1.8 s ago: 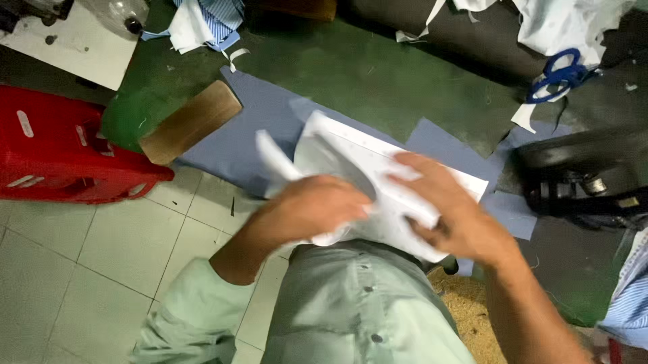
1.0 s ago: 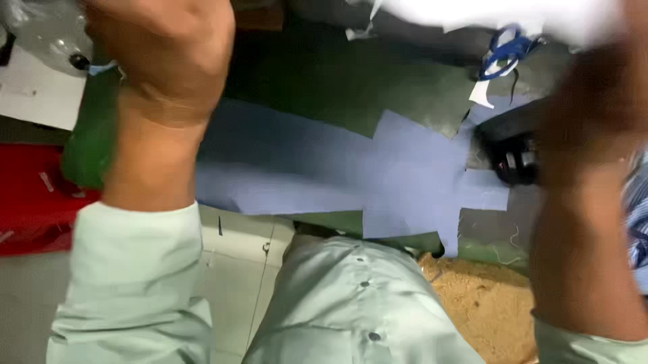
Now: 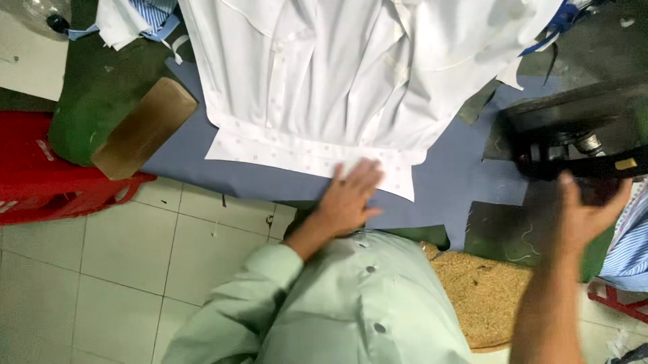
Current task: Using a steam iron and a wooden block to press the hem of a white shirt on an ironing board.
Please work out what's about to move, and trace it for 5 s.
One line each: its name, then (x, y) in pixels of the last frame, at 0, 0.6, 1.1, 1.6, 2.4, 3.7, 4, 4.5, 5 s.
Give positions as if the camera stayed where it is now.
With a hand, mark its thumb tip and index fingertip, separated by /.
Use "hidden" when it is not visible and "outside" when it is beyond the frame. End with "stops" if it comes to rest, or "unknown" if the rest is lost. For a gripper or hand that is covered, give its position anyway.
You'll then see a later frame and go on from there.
black steam iron: (579, 133) (422, 207) (360, 163) (337, 148) (403, 148) (380, 154) (408, 164) (403, 159) (296, 136)
left hand: (380, 210)/(379, 168) (374, 206)/(366, 167) (300, 156)/(266, 128) (283, 151)/(259, 134) (299, 150)/(258, 133) (302, 151)/(258, 132) (311, 156)/(258, 131) (312, 160)/(258, 132) (283, 156)/(249, 129)
right hand: (557, 176)/(608, 175) (422, 210)/(441, 202) (346, 199)/(376, 199) (314, 192)/(345, 192) (384, 215)/(407, 203) (360, 211)/(387, 204) (392, 232)/(414, 220) (395, 217)/(418, 211) (305, 189)/(338, 196)

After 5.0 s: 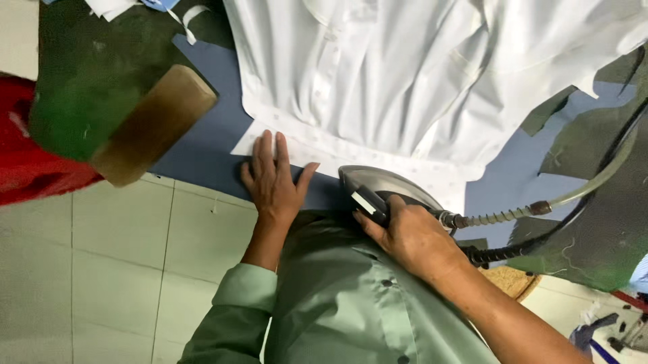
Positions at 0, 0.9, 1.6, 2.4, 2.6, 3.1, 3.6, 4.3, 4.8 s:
black steam iron: (390, 198) (314, 176) (255, 150) (235, 141) (235, 148) (274, 159) (329, 181) (369, 194) (361, 194)
wooden block: (154, 125) (154, 125) (154, 125) (158, 113) (149, 110) (187, 130) (204, 133) (241, 144) (216, 147)
left hand: (318, 166)/(281, 134) (277, 169)/(261, 136) (214, 171)/(213, 152) (178, 129)/(136, 79) (169, 126)/(122, 80) (196, 150)/(168, 97) (215, 159)/(235, 118) (250, 169)/(277, 130) (224, 172)/(246, 130)
right hand: (356, 219)/(388, 222) (271, 187)/(312, 192) (209, 157)/(255, 170) (180, 144)/(228, 154) (175, 158)/(225, 159) (217, 169)/(259, 172) (279, 197)/(317, 200) (331, 215)/(364, 216) (324, 211)/(355, 215)

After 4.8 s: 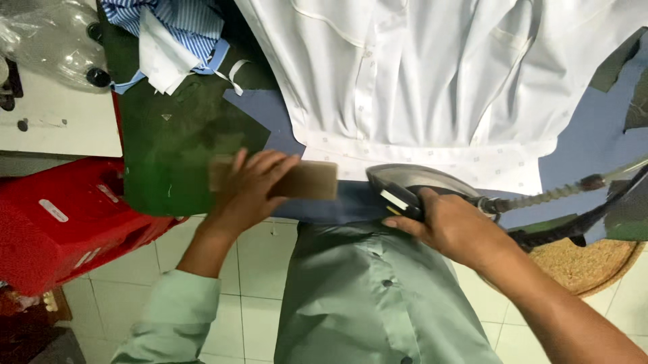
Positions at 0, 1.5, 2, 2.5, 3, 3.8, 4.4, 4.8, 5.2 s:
black steam iron: (423, 193) (418, 192) (460, 193) (502, 192) (543, 189) (560, 189) (419, 191) (403, 190) (495, 193)
wooden block: (273, 178) (284, 174) (333, 174) (370, 179) (406, 183) (321, 183) (280, 171) (280, 170) (356, 179)
left hand: (285, 199)/(298, 157) (304, 195)/(313, 153) (350, 199)/(364, 157) (387, 202)/(404, 161) (419, 207)/(436, 164) (338, 205)/(346, 160) (297, 191)/(303, 149) (298, 190)/(305, 149) (374, 204)/(387, 161)
right hand: (390, 218)/(421, 215) (383, 217)/(416, 214) (432, 221)/(462, 218) (479, 226)/(508, 218) (524, 228)/(562, 219) (548, 228)/(577, 222) (383, 215)/(411, 212) (367, 215)/(399, 210) (470, 223)/(496, 216)

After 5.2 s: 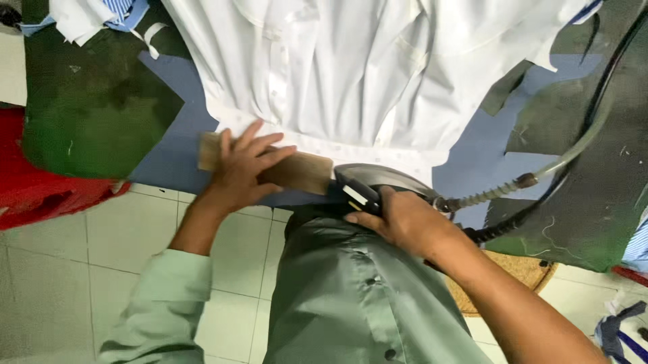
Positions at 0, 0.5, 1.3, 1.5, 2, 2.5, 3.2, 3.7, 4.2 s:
black steam iron: (387, 193) (461, 201) (573, 120) (574, 128) (570, 130) (588, 132) stops
wooden block: (265, 163) (334, 179) (397, 188) (377, 200) (426, 195) (288, 169) (304, 174) (239, 160) (239, 157)
left hand: (280, 189)/(295, 149) (350, 204)/(368, 166) (409, 214)/(432, 180) (395, 228)/(416, 191) (433, 223)/(460, 186) (308, 200)/(322, 157) (220, 173)/(196, 145) (241, 177)/(233, 151) (415, 232)/(426, 198)
right hand: (347, 213)/(378, 212) (444, 226)/(467, 222) (599, 168)/(619, 154) (597, 170)/(625, 169) (583, 183)/(607, 171) (464, 209)/(465, 204) (256, 186)/(241, 164) (300, 185)/(296, 171) (429, 202)/(443, 208)

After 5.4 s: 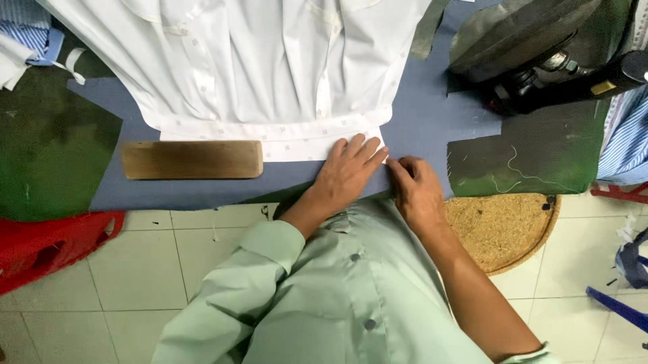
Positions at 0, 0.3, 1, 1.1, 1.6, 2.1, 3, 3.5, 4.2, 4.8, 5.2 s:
white shirt: (263, 66) (263, 66) (263, 66) (263, 66) (263, 66) (263, 66) (263, 66) (263, 66) (267, 28) (270, 35) (273, 36)
wooden block: (192, 160) (192, 160) (192, 160) (192, 160) (192, 160) (192, 160) (185, 162) (77, 180) (48, 139) stops
left hand: (379, 161)/(385, 148) (377, 161)/(387, 148) (376, 168)/(385, 147) (377, 167)/(386, 147) (377, 162)/(386, 146) (372, 165)/(377, 142) (282, 175)/(284, 146) (101, 158)/(41, 151) (163, 133)/(134, 128) (343, 140)/(343, 115) (356, 148)/(350, 111)
right hand: (397, 176)/(390, 162) (403, 177)/(389, 163) (402, 185)/(390, 168) (403, 187)/(390, 170) (396, 167)/(398, 158) (381, 159)/(389, 159) (401, 158)/(400, 174) (373, 154)/(377, 150) (383, 117)/(390, 113) (372, 126)/(373, 114) (370, 128)/(367, 114)

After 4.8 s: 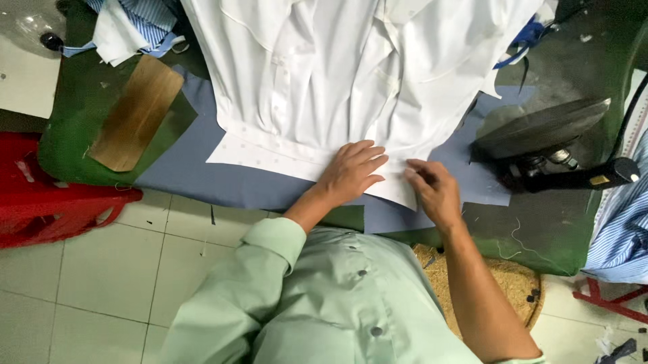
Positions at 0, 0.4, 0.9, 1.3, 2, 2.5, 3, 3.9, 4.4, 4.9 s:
white shirt: (344, 83) (351, 84) (349, 83) (348, 82) (352, 74) (355, 69) (354, 70) (369, 72) (355, 81) (352, 83)
left hand: (382, 177)/(389, 157) (393, 185)/(396, 154) (402, 174)/(402, 150) (396, 165)/(396, 150) (365, 155)/(364, 144) (369, 150)/(370, 139) (342, 151)/(351, 142) (252, 124)/(268, 134) (351, 166)/(356, 155) (321, 150)/(320, 152)
right hand: (409, 172)/(411, 163) (409, 171)/(409, 160) (415, 165)/(417, 157) (404, 160)/(403, 156) (408, 143)/(407, 136) (401, 137)/(400, 132) (416, 143)/(415, 136) (395, 169)/(394, 166) (391, 174)/(391, 170) (402, 169)/(395, 171)

